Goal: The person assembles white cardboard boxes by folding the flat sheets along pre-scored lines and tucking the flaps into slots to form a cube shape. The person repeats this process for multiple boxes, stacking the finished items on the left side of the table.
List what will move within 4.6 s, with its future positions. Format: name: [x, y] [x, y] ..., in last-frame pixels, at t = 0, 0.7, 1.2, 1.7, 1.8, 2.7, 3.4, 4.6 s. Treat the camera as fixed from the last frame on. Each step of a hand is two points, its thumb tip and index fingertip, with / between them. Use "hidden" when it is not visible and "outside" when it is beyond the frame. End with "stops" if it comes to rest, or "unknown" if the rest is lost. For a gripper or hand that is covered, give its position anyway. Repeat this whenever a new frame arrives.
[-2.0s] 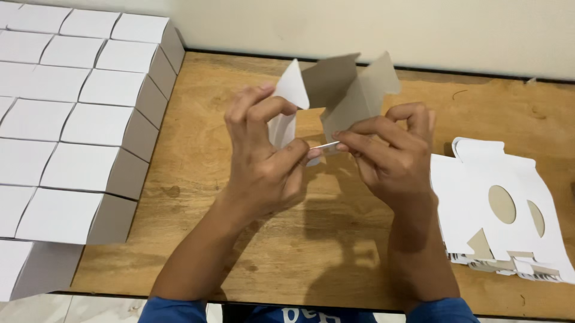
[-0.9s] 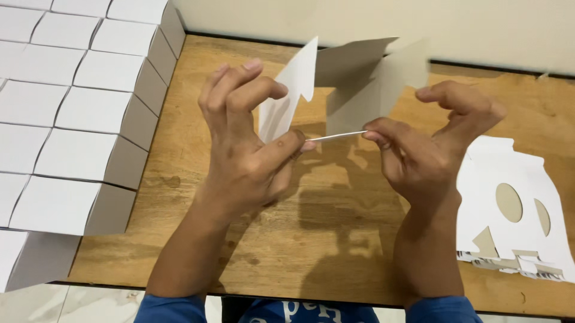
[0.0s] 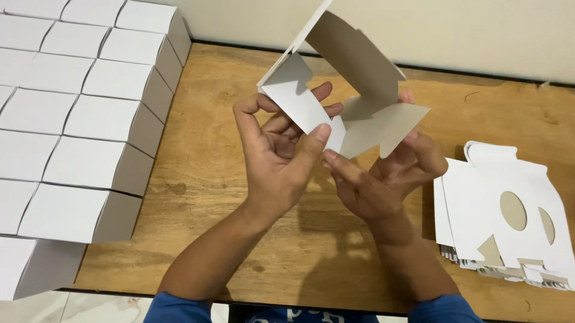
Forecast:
white cardboard box: [341, 94] [358, 116] [349, 96] [359, 94] [356, 94] [359, 102] [369, 109] [363, 109]
left hand: [328, 132]/[284, 114] [335, 139]/[304, 124] [353, 159]/[316, 142] [362, 160]/[331, 146] [361, 161]/[331, 145] [335, 145]/[314, 130] [348, 143]/[340, 112] [345, 159]/[359, 164]
right hand: [332, 141]/[328, 157] [421, 153]/[425, 177] [402, 124]/[413, 83] [394, 112]/[392, 122] [394, 112]/[396, 135] [394, 149]/[444, 85] [385, 132]/[375, 122] [382, 150]/[381, 148]

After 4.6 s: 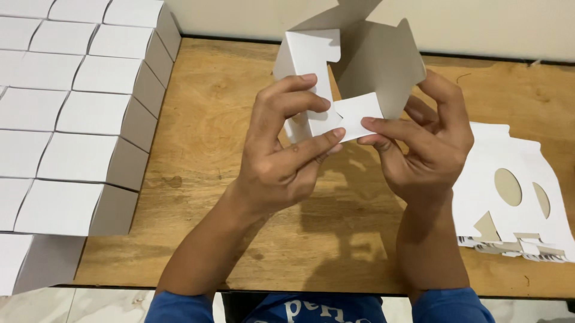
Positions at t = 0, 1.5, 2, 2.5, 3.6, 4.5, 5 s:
white cardboard box: [346, 81] [360, 124] [366, 88] [372, 82] [341, 100] [348, 137] [342, 136]
left hand: [331, 131]/[344, 134] [337, 186]/[320, 111] [357, 144]/[332, 90] [335, 121]/[340, 96] [324, 159]/[309, 92] [343, 171]/[334, 109] [343, 190]/[331, 105]
right hand: [368, 122]/[367, 121] [436, 153]/[377, 96] [391, 119]/[446, 82] [396, 101]/[464, 65] [439, 105]/[435, 95] [396, 123]/[393, 106] [366, 153]/[376, 130]

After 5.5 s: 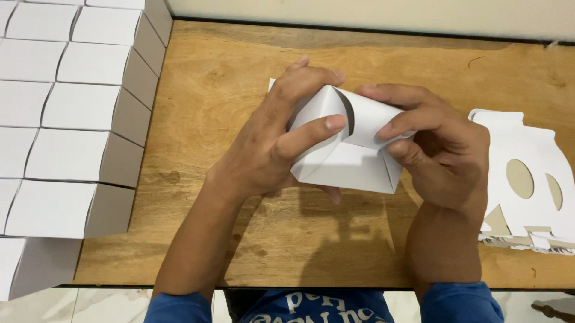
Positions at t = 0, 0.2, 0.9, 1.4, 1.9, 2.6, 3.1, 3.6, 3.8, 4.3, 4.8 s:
white cardboard box: [349, 139] [349, 135] [315, 159] [314, 158] [314, 155] [316, 154] [308, 157] [314, 150] [314, 149] [321, 156] [323, 152]
left hand: [350, 194]/[334, 119] [339, 144]/[337, 121] [322, 192]/[326, 158] [319, 193]/[319, 167] [318, 189]/[319, 181] [308, 187]/[317, 182] [299, 177]/[289, 145] [319, 201]/[303, 156] [331, 202]/[309, 170] [323, 193]/[314, 173] [327, 189]/[323, 169]
right hand: [394, 142]/[384, 135] [388, 136]/[377, 80] [343, 182]/[327, 169] [329, 185]/[324, 171] [324, 183]/[324, 173] [353, 182]/[336, 180] [337, 186]/[351, 137] [321, 196]/[336, 164] [322, 200]/[336, 173] [354, 174]/[361, 153] [342, 177]/[340, 165]

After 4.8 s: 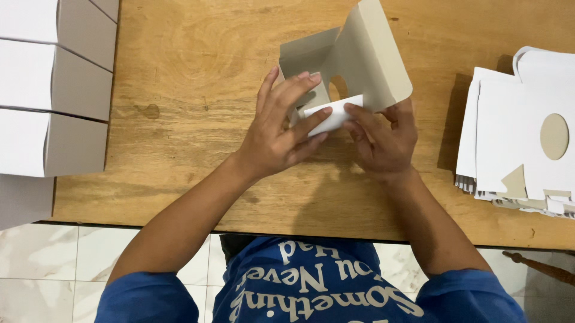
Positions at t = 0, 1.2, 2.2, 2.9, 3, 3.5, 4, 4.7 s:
white cardboard box: [332, 88] [325, 86] [320, 96] [347, 134] [343, 131] [328, 100] [330, 91] [341, 92]
left hand: [332, 135]/[331, 110] [330, 138]/[317, 146] [341, 152]/[323, 149] [321, 158]/[334, 116] [316, 154]/[321, 109] [322, 132]/[300, 96] [319, 128]/[304, 100] [319, 120]/[310, 119]
right hand: [351, 121]/[351, 107] [333, 120]/[336, 107] [348, 137]/[343, 125] [392, 103]/[379, 92] [400, 109]/[385, 86] [321, 155]/[320, 137] [327, 132]/[329, 114] [331, 124]/[337, 129]

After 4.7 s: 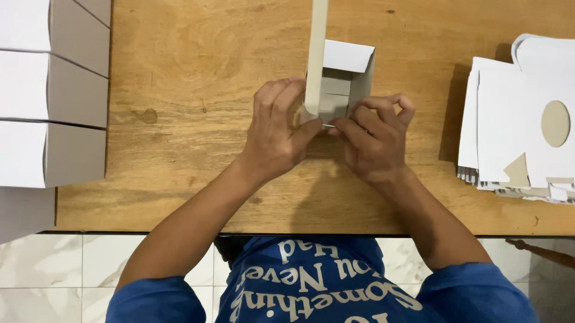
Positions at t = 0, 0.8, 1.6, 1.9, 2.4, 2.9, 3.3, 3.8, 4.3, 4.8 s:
white cardboard box: [340, 88] [350, 99] [346, 94] [338, 95] [333, 93] [333, 97] [333, 96] stops
left hand: [319, 117]/[310, 117] [332, 133]/[330, 99] [348, 157]/[327, 94] [344, 144]/[322, 92] [317, 134]/[314, 81] [311, 132]/[296, 70] [312, 126]/[317, 90] [317, 150]/[319, 105] [321, 132]/[323, 106] [322, 131]/[323, 113]
right hand: [332, 120]/[337, 125] [324, 131]/[327, 101] [353, 90]/[364, 67] [354, 87]/[359, 67] [348, 92]/[363, 79] [365, 102]/[383, 51] [354, 122]/[353, 121] [358, 143]/[347, 127] [341, 131]/[342, 108] [328, 126]/[345, 115]

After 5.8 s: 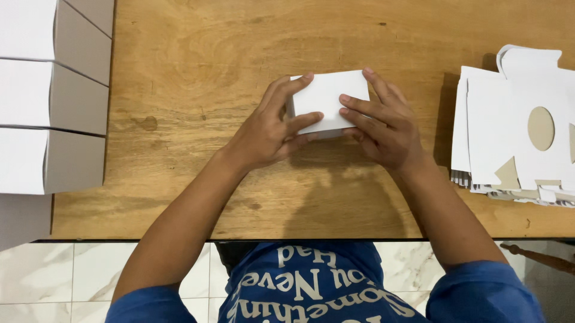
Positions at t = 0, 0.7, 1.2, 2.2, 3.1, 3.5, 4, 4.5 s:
white cardboard box: [329, 104] [336, 108] [334, 107] [311, 96] [112, 216] [66, 223] [31, 230] outside
left hand: [317, 136]/[323, 114] [319, 141]/[324, 108] [321, 140]/[331, 122] [302, 135]/[303, 121] [169, 226]/[158, 229] [118, 238]/[116, 241] [91, 247]/[96, 247] [39, 253]/[42, 252]
right hand: [346, 133]/[342, 111] [353, 132]/[344, 126] [335, 142]/[340, 122] [332, 126]/[332, 101] [156, 198]/[126, 201] [122, 209]/[92, 205] [85, 222]/[73, 216] [45, 238]/[44, 233]

